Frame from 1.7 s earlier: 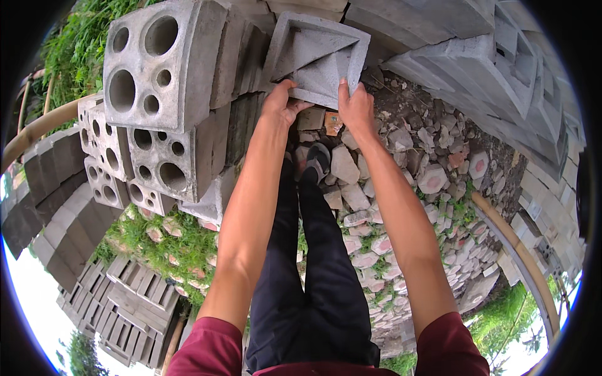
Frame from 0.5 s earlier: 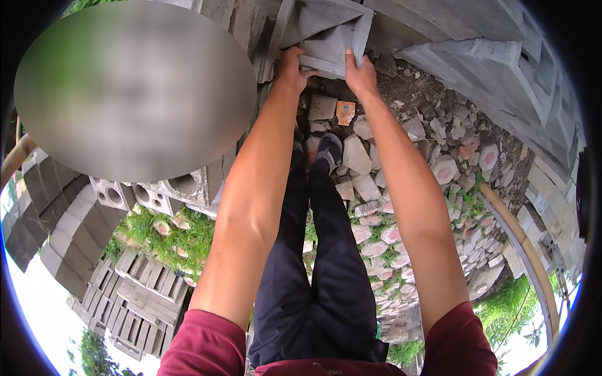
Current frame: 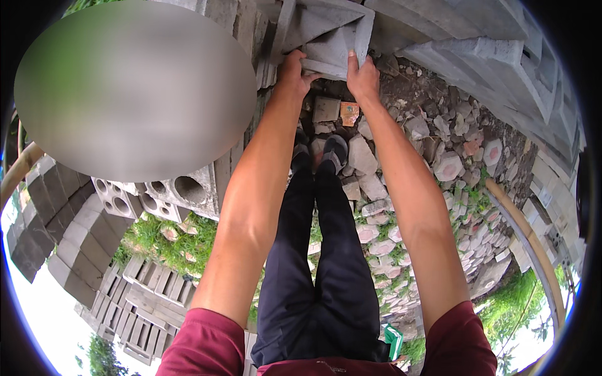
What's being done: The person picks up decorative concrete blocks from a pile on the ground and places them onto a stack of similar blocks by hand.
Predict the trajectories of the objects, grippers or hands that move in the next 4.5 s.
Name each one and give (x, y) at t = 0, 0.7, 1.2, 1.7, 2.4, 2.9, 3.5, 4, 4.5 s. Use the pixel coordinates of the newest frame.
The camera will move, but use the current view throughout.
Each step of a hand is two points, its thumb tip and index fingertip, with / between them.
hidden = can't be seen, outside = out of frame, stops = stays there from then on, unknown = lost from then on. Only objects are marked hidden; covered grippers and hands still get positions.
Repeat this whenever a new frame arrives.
left hand: (303, 52)/(302, 53) (315, 128)/(314, 122) (370, 179)/(369, 165) (380, 289)/(382, 279) (402, 350)/(403, 344) (437, 351)/(437, 348) (456, 341)/(455, 338) (464, 341)/(463, 339) (472, 340)/(471, 339)
right hand: (350, 51)/(362, 61) (364, 147)/(381, 143) (401, 212)/(404, 207) (379, 302)/(379, 300) (380, 358)/(380, 354) (415, 360)/(415, 357) (438, 350)/(438, 347) (448, 348)/(448, 346) (458, 347)/(458, 345)

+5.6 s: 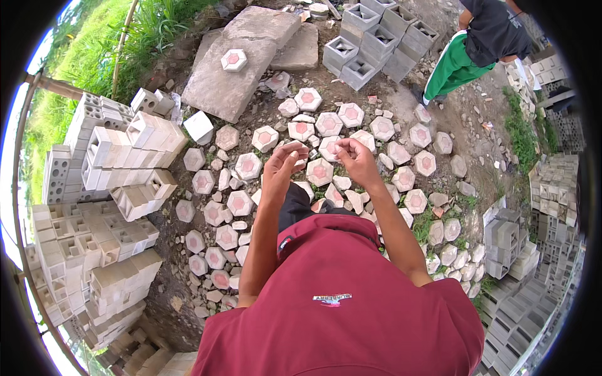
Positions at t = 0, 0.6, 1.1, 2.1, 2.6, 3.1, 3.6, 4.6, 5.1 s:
square concrete block with diagonal pattern: (340, 49) (340, 49) (340, 49) (340, 49) (340, 49) (338, 56) (338, 52) (367, 12) (362, 34)
left hand: (292, 152)/(299, 145) (284, 42)/(291, 43) (293, 12)/(298, 15) outside (331, 25)/(329, 26) (334, 50)/(329, 51) (332, 47)/(331, 48) (359, 5)/(366, 11) (368, 28)/(374, 36)
right hand: (337, 149)/(336, 146) (335, 57)/(335, 59) (340, 40)/(341, 43) (361, 17)/(366, 22) (350, 33)/(364, 42) (347, 56)/(356, 65) (348, 56)/(352, 62) (367, 15)/(375, 31) (343, 25)/(344, 54)

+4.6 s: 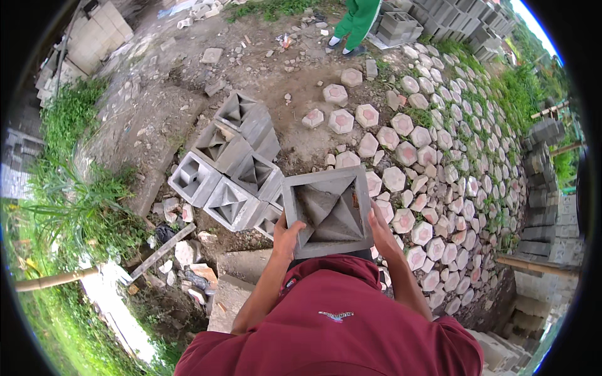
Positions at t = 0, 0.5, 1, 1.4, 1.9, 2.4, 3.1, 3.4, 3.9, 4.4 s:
square concrete block with diagonal pattern: (327, 211) (428, 222) (477, 211) (492, 185) (510, 185) (529, 197) (535, 180) (543, 169) (547, 171) (554, 172)
left hand: (303, 224)/(297, 209) (404, 213)/(403, 204) (470, 198)/(466, 184) (492, 171)/(485, 160) (509, 173)/(504, 164) (528, 186)/(526, 178) (533, 168)/(532, 164) (541, 159)/(540, 158) (547, 161)/(545, 159) (553, 164)/(552, 163)
right hand: (365, 214)/(370, 198) (453, 247)/(452, 236) (483, 237)/(485, 233) (495, 209)/(495, 212) (514, 204)/(512, 210) (531, 214)/(529, 216) (541, 192)/(534, 195) (550, 182)/(542, 186) (553, 180)/(545, 188) (557, 180)/(553, 183)

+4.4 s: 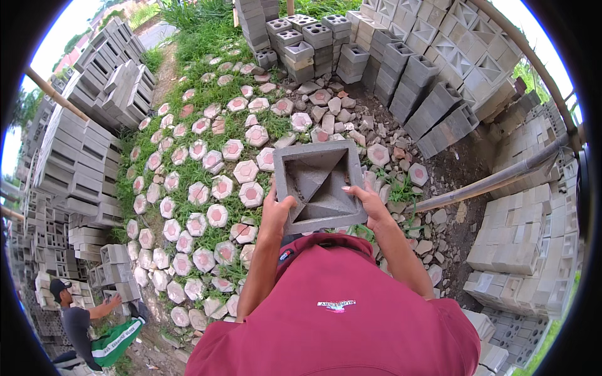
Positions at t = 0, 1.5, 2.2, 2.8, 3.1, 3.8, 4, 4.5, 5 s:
square concrete block with diagonal pattern: (320, 186) (321, 46) (346, 48) (354, 42) (354, 45) stops
left hand: (292, 199)/(290, 185) (305, 46)/(307, 46) (337, 46)/(336, 46) (341, 40)/(332, 42) (346, 45)/(345, 50) (348, 46)/(348, 49) (348, 46)/(347, 50) (343, 44)/(343, 48) (340, 53)/(340, 57)
right hand: (347, 188)/(349, 180) (336, 49)/(339, 60) (355, 58)/(356, 63) (359, 49)/(360, 53) (360, 50)/(361, 54) (360, 53)/(361, 58) (360, 54)/(362, 59) (357, 54)/(358, 59) (347, 68)/(347, 72)

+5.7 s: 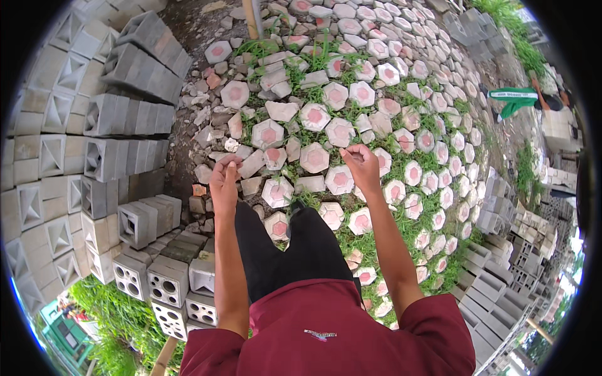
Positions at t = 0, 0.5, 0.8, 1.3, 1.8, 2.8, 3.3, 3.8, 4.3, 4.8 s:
left hand: (232, 164)/(235, 158) (336, 111)/(340, 109) (379, 59)/(381, 60) (405, 23)/(406, 25) outside outside outside outside outside outside
right hand: (342, 152)/(344, 153) (406, 152)/(401, 152) (427, 94)/(423, 97) (444, 60)/(441, 65) (445, 17)/(442, 20) outside outside outside outside outside

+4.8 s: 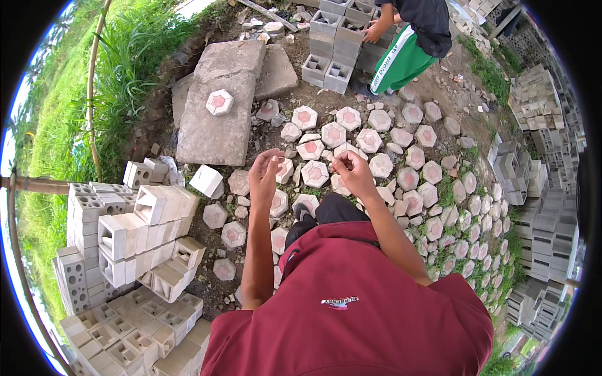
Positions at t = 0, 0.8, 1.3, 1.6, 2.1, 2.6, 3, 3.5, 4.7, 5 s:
square concrete block with rectangular recesses: (339, 72) (339, 72) (339, 72) (339, 72) (339, 72) (340, 75) (339, 77) (349, 66) (399, 67) (424, 92)
left hand: (276, 157)/(279, 151) (282, 63)/(286, 63) (314, 28)/(318, 29) (319, 26)/(322, 29) (322, 74)/(318, 80) (335, 82)/(331, 88) (331, 84)/(330, 87) (334, 78)/(334, 79) (379, 53)/(397, 55) (401, 76)/(412, 84)
right hand: (334, 160)/(335, 163) (323, 58)/(324, 62) (341, 39)/(342, 45) (344, 34)/(346, 38) (339, 66)/(355, 76) (345, 78)/(357, 82) (345, 87)/(350, 89) (355, 78)/(361, 79) (382, 83)/(396, 95) (403, 99)/(417, 135)

